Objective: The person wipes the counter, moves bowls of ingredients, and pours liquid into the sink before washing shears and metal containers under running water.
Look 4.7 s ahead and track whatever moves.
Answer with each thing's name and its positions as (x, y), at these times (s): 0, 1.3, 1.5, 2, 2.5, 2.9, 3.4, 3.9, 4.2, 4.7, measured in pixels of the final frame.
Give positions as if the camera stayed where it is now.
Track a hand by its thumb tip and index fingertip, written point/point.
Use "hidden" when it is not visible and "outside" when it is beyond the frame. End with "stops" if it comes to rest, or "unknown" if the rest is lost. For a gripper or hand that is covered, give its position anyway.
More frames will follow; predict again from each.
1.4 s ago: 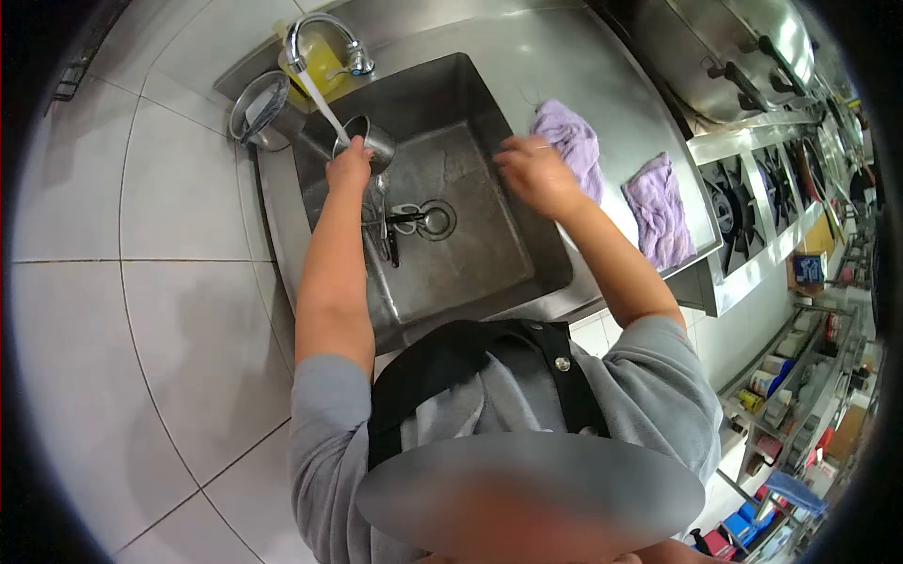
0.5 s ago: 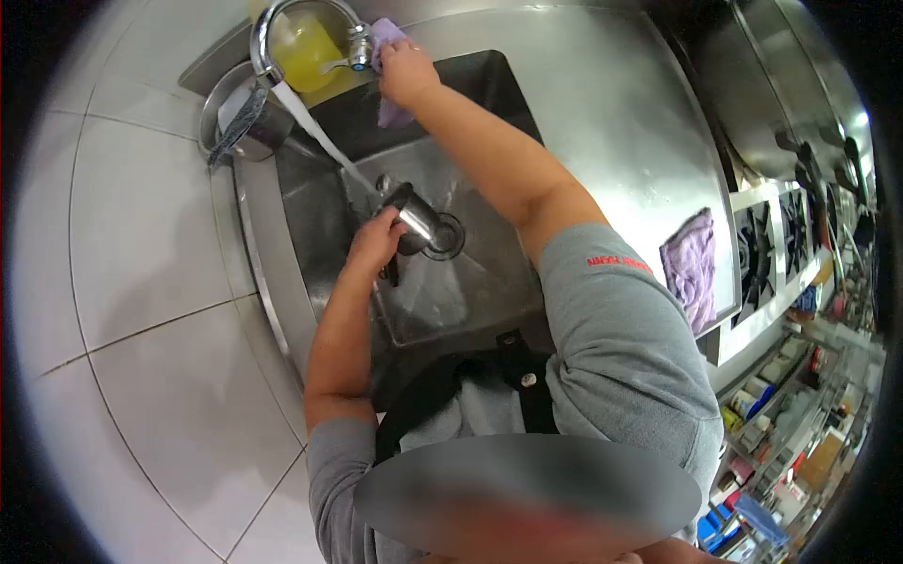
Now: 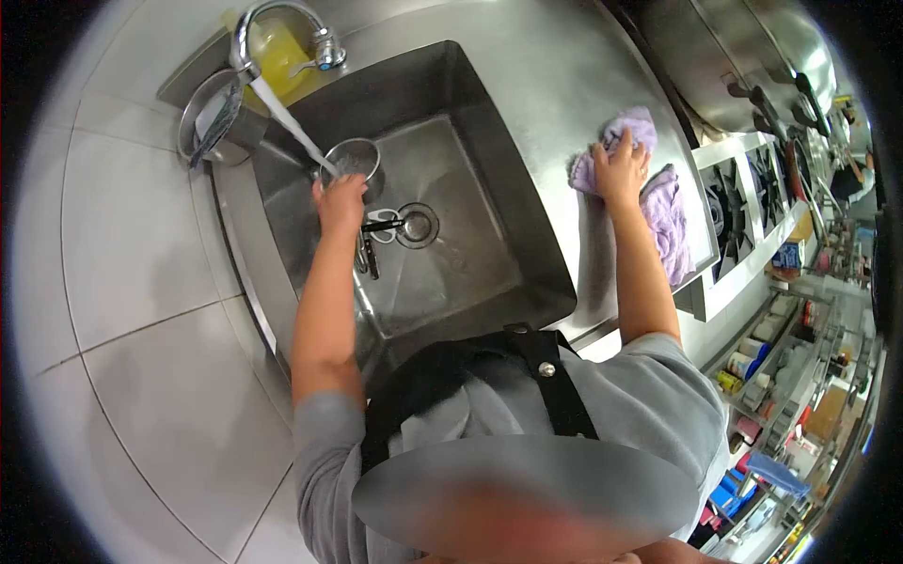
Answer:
steel cup: (354, 169) (311, 252) (348, 215) (331, 161) (358, 190) (384, 172) stops
bunch of shears and utensils: (374, 234) (374, 234) (374, 234) (374, 234) (374, 234) (361, 218) (370, 234) (391, 256) (388, 253) (398, 235)
purple cloth: (614, 149) (553, 122) (572, 136) (578, 145) stops
left hand: (360, 187)/(360, 183) (289, 254)/(304, 237) (310, 214)/(314, 216) (343, 177)/(337, 171) (353, 217)/(335, 236) (374, 214)/(334, 234) (373, 227)/(356, 234) (376, 228)/(375, 242) (369, 235)/(377, 241) (383, 206)/(391, 213)
right hand: (599, 143)/(628, 124) (564, 129)/(559, 104) (577, 162)/(582, 132) (474, 167)/(468, 124) (361, 200)/(365, 190) (388, 206)/(381, 198) (385, 236)/(373, 219) (385, 244)/(384, 241) (372, 238)/(375, 240) (389, 207)/(391, 216)

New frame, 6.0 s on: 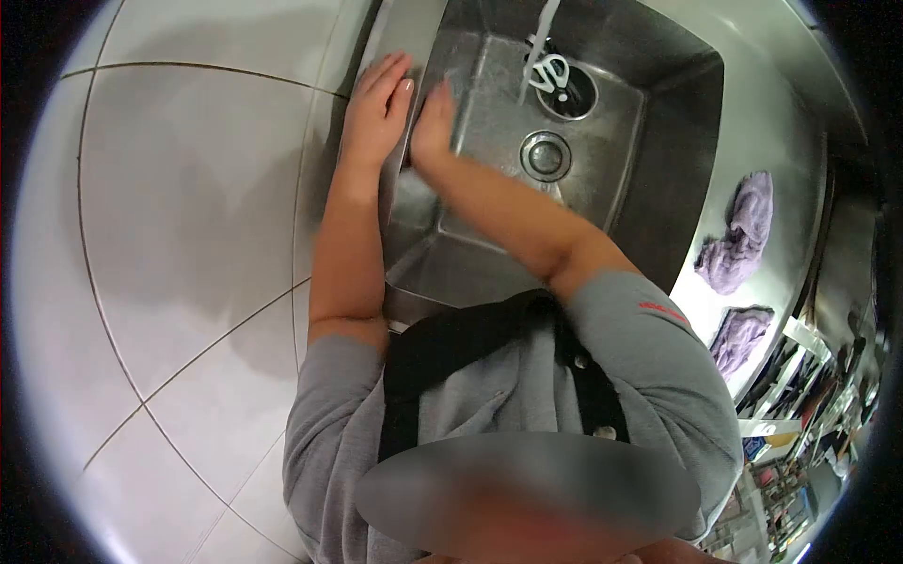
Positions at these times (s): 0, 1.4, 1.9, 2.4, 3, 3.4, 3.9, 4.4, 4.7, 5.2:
steel cup: (567, 92) (540, 100) (542, 107) (542, 113) (526, 85) (553, 43) (554, 97) (538, 44) (554, 70) (545, 70)
bunch of shears and utensils: (550, 75) (506, 77) (510, 73) (509, 84) (618, 114) (712, 175) (534, 70) (497, 8) (525, 36) (518, 45)
left hand: (408, 82)/(406, 60) (503, 105)/(491, 75) (509, 107)/(500, 95) (521, 123)/(524, 110) (544, 107)/(569, 88) (592, 114)/(638, 92) (521, 89)/(523, 64) (507, 45)/(510, 28) (523, 64)/(521, 47) (530, 75)/(528, 50)
right hand: (440, 97)/(433, 92) (516, 127)/(537, 84) (510, 114)/(534, 88) (514, 117)/(531, 100) (552, 104)/(537, 94) (594, 85)/(566, 70) (543, 88)/(551, 65) (535, 11)/outside (552, 42)/(559, 35) (521, 73)/(534, 35)

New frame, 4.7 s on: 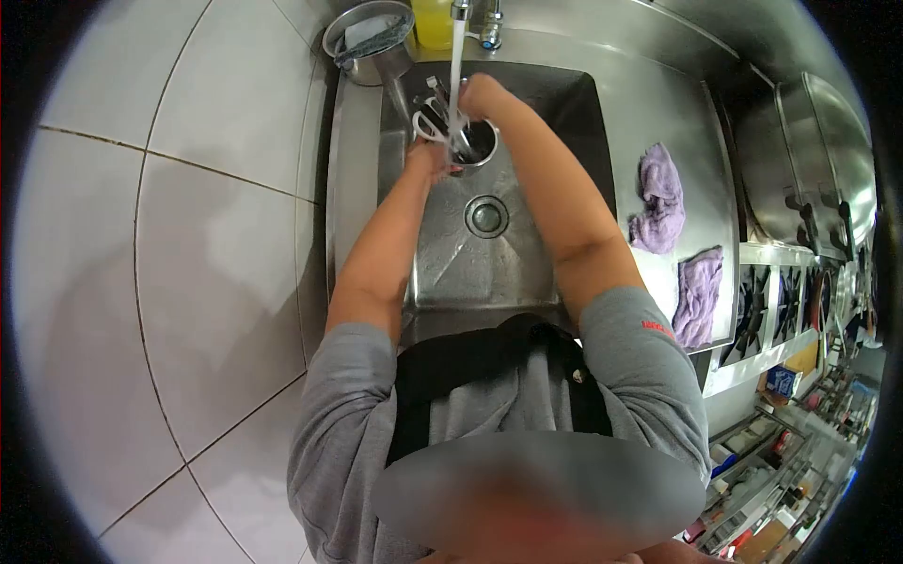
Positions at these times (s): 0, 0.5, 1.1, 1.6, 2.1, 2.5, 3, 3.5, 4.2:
steel cup: (470, 141) (465, 143) (464, 140) (465, 145) (455, 149) (480, 162) (467, 144) (465, 137) (468, 135)
bunch of shears and utensils: (442, 121) (428, 131) (443, 115) (455, 111) (518, 161) (450, 139) (436, 129) (434, 119) (438, 118)
purple cloth: (657, 199) (657, 199) (657, 199) (657, 199) (657, 199) (657, 199) (657, 199) (657, 199) (604, 60)
left hand: (446, 144)/(441, 131) (453, 150)/(447, 132) (445, 128)/(444, 119) (447, 143)/(445, 120) (493, 169)/(502, 144) (457, 168)/(456, 153) (445, 154)/(441, 136) (445, 148)/(438, 129) (446, 146)/(442, 128)
right hand: (461, 119)/(465, 113) (446, 151)/(448, 118) (440, 120)/(448, 87) (445, 143)/(461, 117) (469, 153)/(455, 145) (472, 176)/(481, 146) (502, 244)/(493, 231) (608, 214)/(624, 189) (587, 68)/(591, 55)

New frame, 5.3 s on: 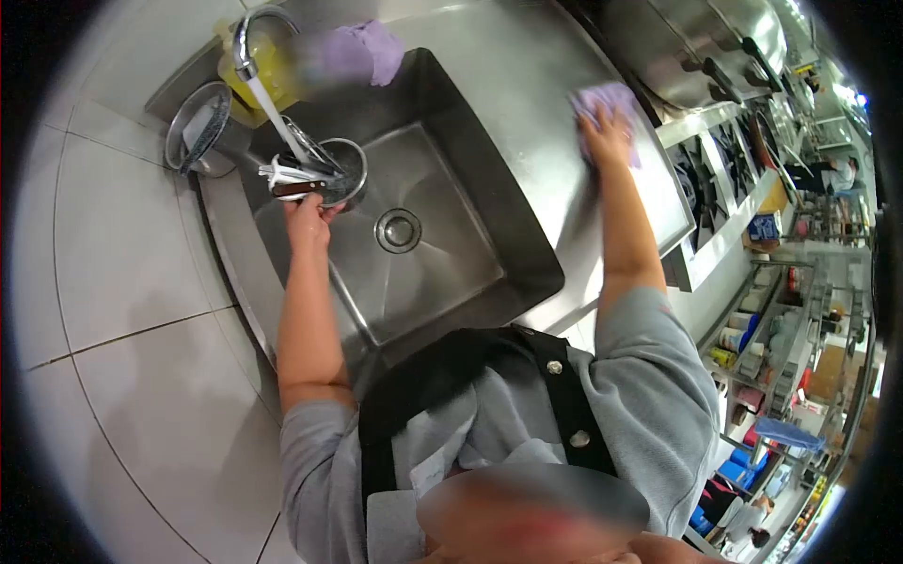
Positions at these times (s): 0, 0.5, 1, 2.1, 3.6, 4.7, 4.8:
steel cup: (336, 172) (328, 171) (331, 173) (353, 240) (506, 250) (575, 177) (570, 173)
bunch of shears and utensils: (296, 173) (291, 177) (287, 177) (315, 250) (490, 247) (573, 161) (573, 160)
purple cloth: (607, 118) (561, 206) (632, 220) (616, 230) (452, 161) (620, 286) (603, 290)
left hand: (320, 195)/(306, 179) (316, 196)/(299, 179) (315, 198)/(299, 181) (336, 272)/(312, 253) (462, 259)/(454, 241) (557, 170)/(555, 162) (539, 178)/(539, 175)
right hand: (582, 121)/(597, 103) (569, 235)/(564, 206) (610, 234)/(633, 212) (598, 250)/(620, 220) (471, 167)/(445, 174) (629, 302)/(627, 264) (609, 316)/(610, 274)

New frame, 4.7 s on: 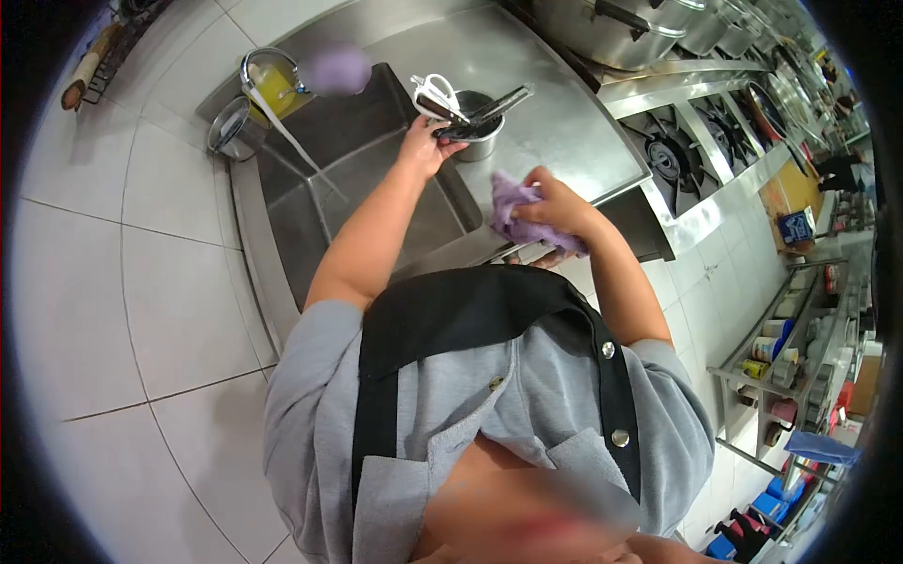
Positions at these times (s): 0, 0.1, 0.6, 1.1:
purple cloth: (529, 216) (506, 218) (368, 208) (307, 254)
left hand: (445, 119)/(446, 114) (427, 125)/(433, 126) (356, 197)/(375, 176) (328, 239)/(336, 235)
right hand: (516, 215)/(524, 187) (497, 230)/(499, 194) (335, 158)/(348, 162) (329, 219)/(291, 230)

